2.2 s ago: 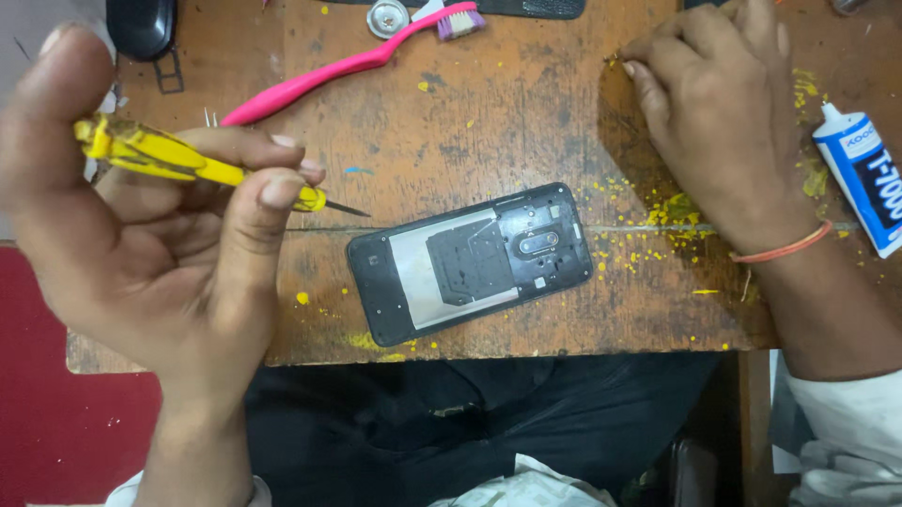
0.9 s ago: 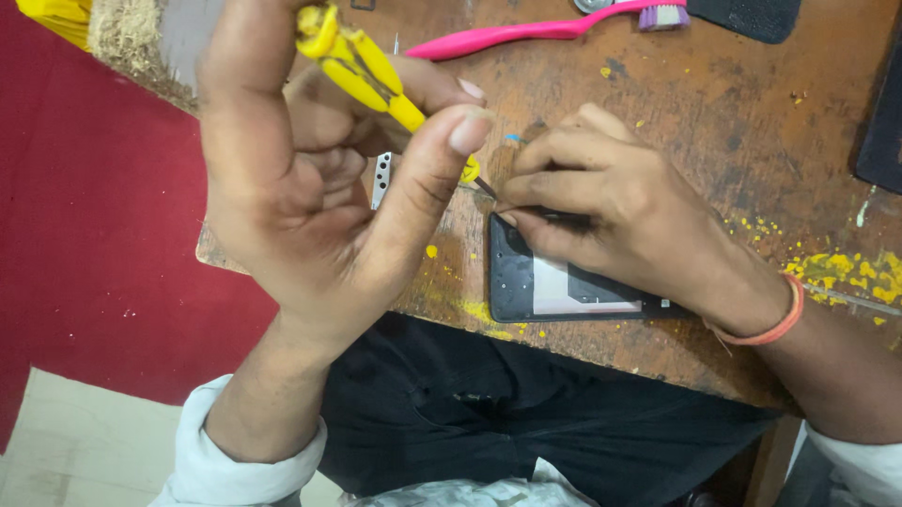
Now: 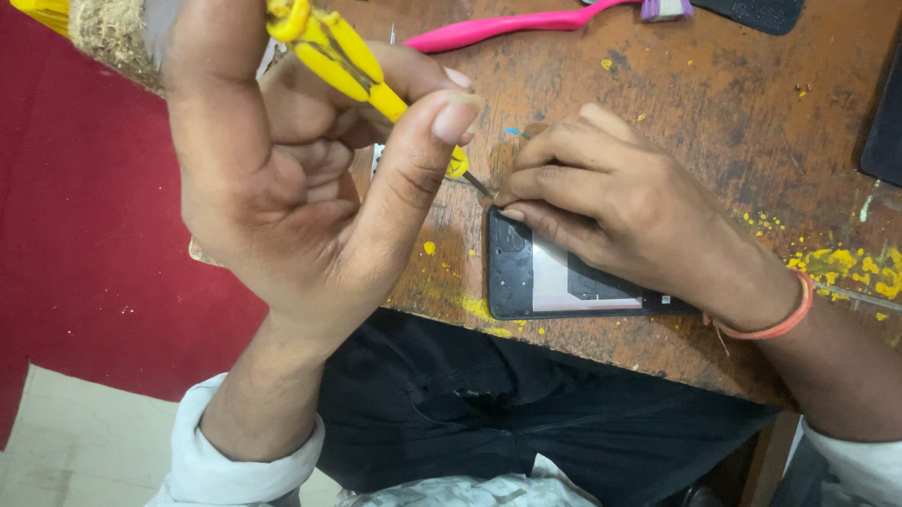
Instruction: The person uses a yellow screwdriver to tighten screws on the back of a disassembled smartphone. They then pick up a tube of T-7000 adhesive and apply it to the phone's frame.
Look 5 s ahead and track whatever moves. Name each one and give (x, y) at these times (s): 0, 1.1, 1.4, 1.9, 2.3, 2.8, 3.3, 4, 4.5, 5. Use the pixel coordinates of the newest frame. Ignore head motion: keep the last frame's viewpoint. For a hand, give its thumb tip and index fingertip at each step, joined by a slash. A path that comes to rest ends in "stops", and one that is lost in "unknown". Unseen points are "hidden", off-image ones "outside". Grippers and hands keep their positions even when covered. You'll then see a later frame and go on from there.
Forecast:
yellow screwdriver: (386, 99) (461, 127) (468, 132) (478, 145) (511, 185) (556, 195) (613, 208) (551, 171) (541, 169) (479, 126)
black smartphone with back cover removed: (592, 282) (581, 281) (581, 284) (576, 285) (574, 282) (604, 259) (604, 259) (604, 259) (604, 259) (612, 253)
left hand: (442, 90)/outside (515, 143)/(440, 29) (479, 185)/(447, 72) (482, 188)/(479, 90) (519, 195)/(540, 125) (557, 203)/(589, 152) (654, 228)/(659, 157) (560, 201)/(594, 127) (568, 202)/(589, 117) (508, 144)/(476, 65)
right hand: (514, 223)/(509, 195) (534, 271)/(505, 202) (529, 269)/(502, 206) (527, 271)/(504, 206) (525, 263)/(499, 196) (883, 114)/(878, 88) (809, 108)/(822, 92) (815, 51)/(825, 59) (593, 293)/(631, 264) (514, 325)/(520, 303)

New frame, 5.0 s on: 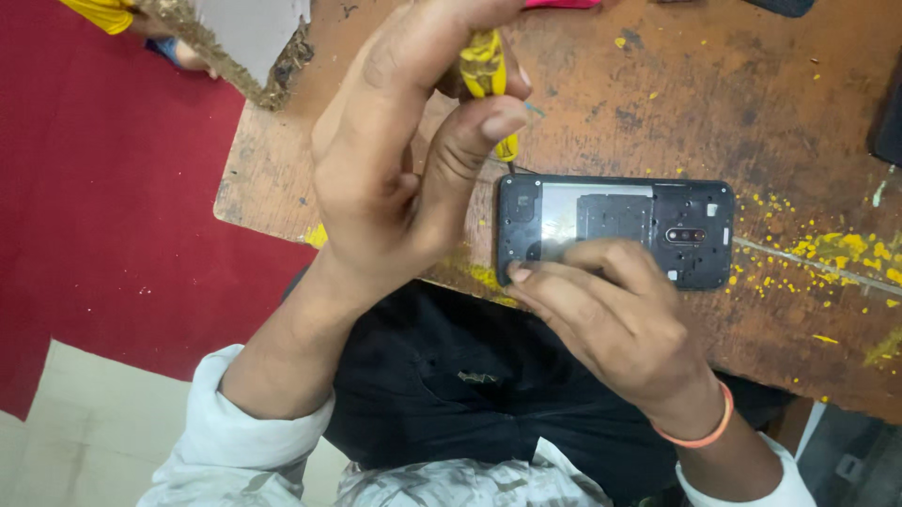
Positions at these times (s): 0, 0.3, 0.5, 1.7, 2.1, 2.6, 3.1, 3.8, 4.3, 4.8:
yellow screwdriver: (490, 90) (484, 90) (484, 92) (478, 202) (471, 196) (471, 198) (473, 202) (466, 198) (471, 200) (500, 225)
left hand: (518, 110)/(490, 27) (496, 120)/(471, 30) (494, 121)/(463, 29) (508, 216)/(472, 136) (503, 213)/(472, 117) (508, 218)/(469, 126) (507, 217)/(470, 136) (497, 218)/(462, 121) (503, 215)/(472, 123) (529, 249)/(508, 166)
right hand: (519, 297)/(525, 273) (513, 292)/(535, 257) (514, 291)/(530, 258) (509, 307)/(518, 268) (514, 307)/(522, 270) (511, 308)/(522, 272) (510, 304)/(527, 267) (510, 308)/(514, 269) (507, 304)/(525, 262) (505, 300)/(531, 265)

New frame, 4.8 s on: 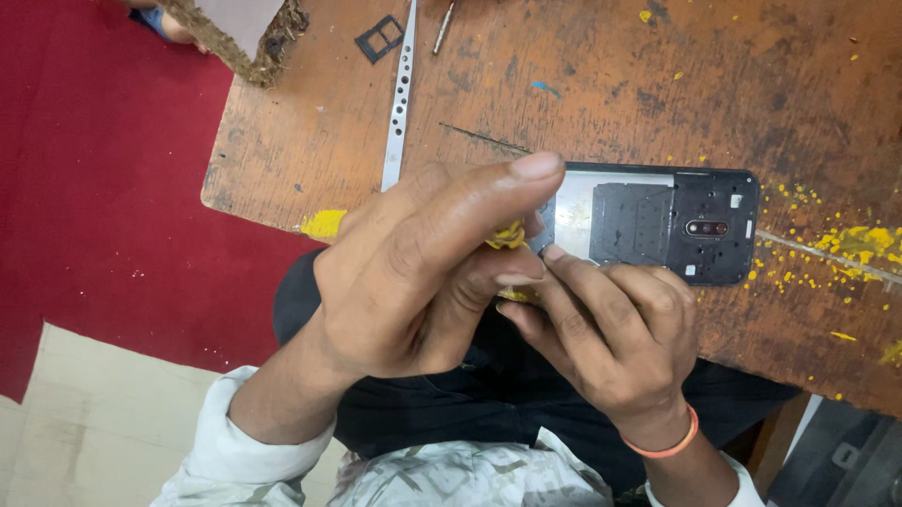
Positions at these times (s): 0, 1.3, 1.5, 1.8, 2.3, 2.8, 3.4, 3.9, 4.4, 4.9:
yellow screwdriver: (507, 237) (475, 249) (469, 251) (485, 256) (510, 262) hidden hidden hidden hidden hidden
left hand: (538, 261)/(518, 172) (543, 286)/(575, 213) (562, 309)/(597, 245) (559, 315)/(615, 245) (588, 361)/(634, 294) (556, 306)/(551, 225) (568, 341)/(616, 304) (565, 322)/(595, 303) (577, 324)/(575, 246) (559, 405)/(583, 335)
right hand: (511, 301)/(540, 265) (512, 294)/(541, 268) (515, 325)/(548, 301) (521, 311)/(556, 289) (558, 333)/(584, 299) outside (873, 82)/(877, 72) (872, 83)/(876, 78) stops

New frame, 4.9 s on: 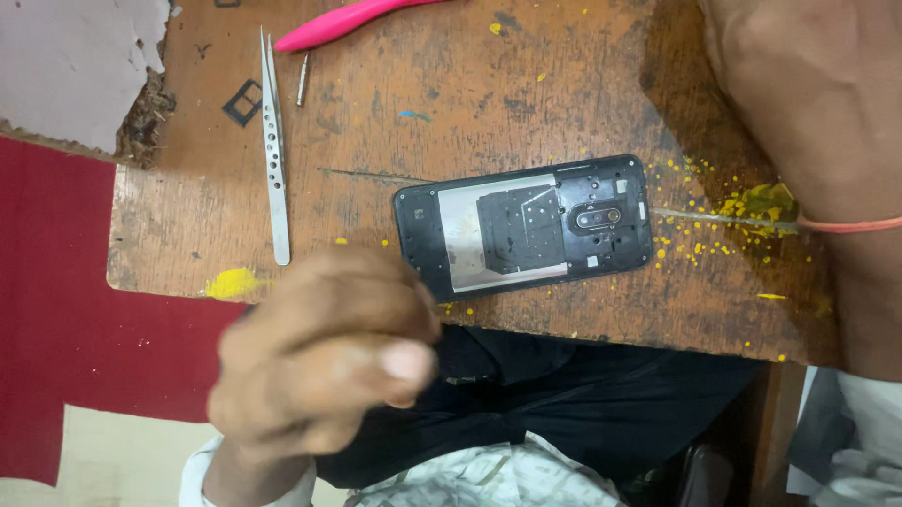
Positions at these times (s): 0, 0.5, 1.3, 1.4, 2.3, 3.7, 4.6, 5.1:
yellow screwdriver: hidden (432, 410) (327, 397) (314, 395) (226, 291) (264, 279) (515, 37) (575, 67)
black smartphone with back cover removed: (523, 228) (523, 228) (523, 228) (523, 228) (523, 228) (523, 228) (544, 230) (548, 224)
left hand: (412, 433)/(428, 358) (425, 494)/(488, 438) (299, 432)/(378, 371) (339, 382)/(366, 337) (238, 312)/(163, 245) (284, 296)/(214, 251) outside (586, 80)/outside
right hand: (731, 26)/(740, 28) (718, 8)/(736, 11) (591, 200)/(580, 176) (593, 200)/(581, 175) (554, 234)/(549, 211) (603, 207)/(597, 184) (621, 180)/(609, 131) (602, 191)/(585, 163)

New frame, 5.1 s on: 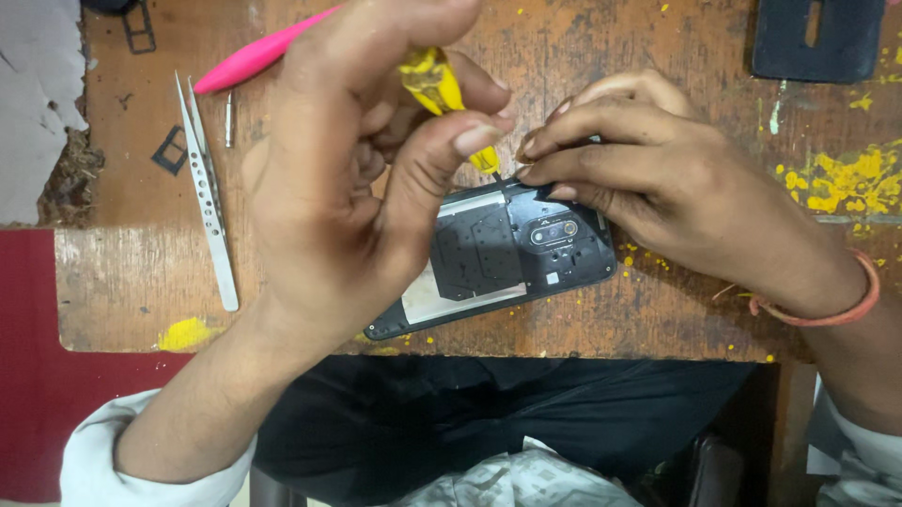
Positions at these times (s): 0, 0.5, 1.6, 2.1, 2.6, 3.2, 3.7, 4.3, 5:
yellow screwdriver: (451, 110) (461, 122) (472, 138) (487, 152) hidden hidden (587, 183) (563, 177) hidden
black smartphone with back cover removed: (485, 253) (483, 256) (484, 257) (489, 257) (542, 271) (515, 269) (545, 272) (518, 266) (514, 261)
left hand: (476, 117)/(426, 37) (483, 140)/(459, 48) (512, 148)/(509, 59) (532, 160)/(545, 74) (638, 167)/(694, 73) (602, 186)/(649, 101) (564, 206)/(605, 132) (551, 186)/(585, 146) (586, 253)/(606, 152)
right hand: (555, 209)/(532, 182) (553, 218)/(525, 193) (546, 229)/(524, 195) (548, 229)/(528, 189) (568, 219)/(556, 189) (547, 224)/(524, 172) (556, 222)/(541, 157) (549, 224)/(538, 184) (547, 219)/(531, 178)

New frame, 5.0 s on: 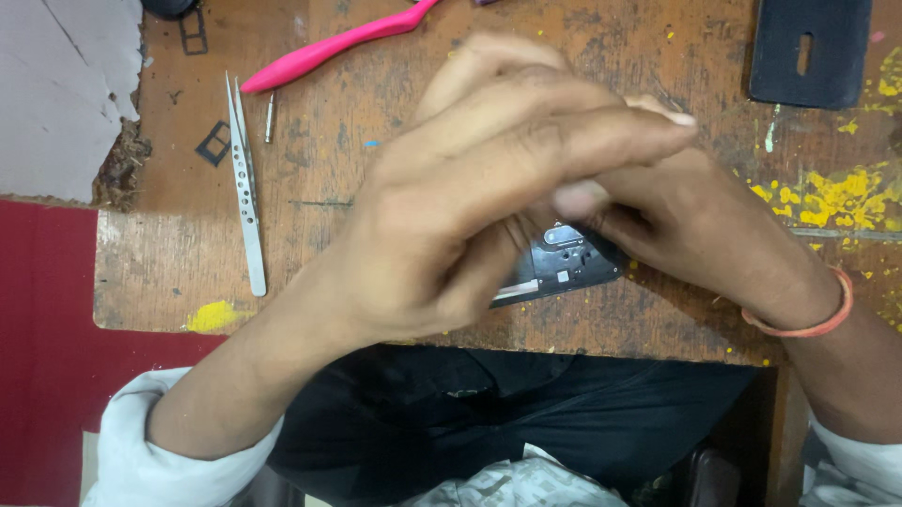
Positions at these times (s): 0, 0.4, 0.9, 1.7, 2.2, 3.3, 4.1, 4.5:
yellow screwdriver: hidden hidden (364, 149) (352, 128) stops
black smartphone with back cover removed: (531, 262) (513, 256) (496, 247) (558, 244) (520, 240) (578, 232) stops
blue and white T-7000 adhesive tube: hidden outside outside outside (891, 202) (569, 478) (468, 409) (472, 395)
left hand: (614, 244)/(641, 149) (550, 175)/(628, 128) (372, 170)/(333, 164) (513, 313)/(536, 216) (620, 384)/(712, 344) outside outside/(525, 465) (421, 497)/(549, 400)
right hand: (564, 224)/(550, 185) (558, 226)/(547, 184) outside/(845, 495) (761, 441)/(785, 436) (895, 294)/outside outside/(773, 474) outside outside/(697, 469)

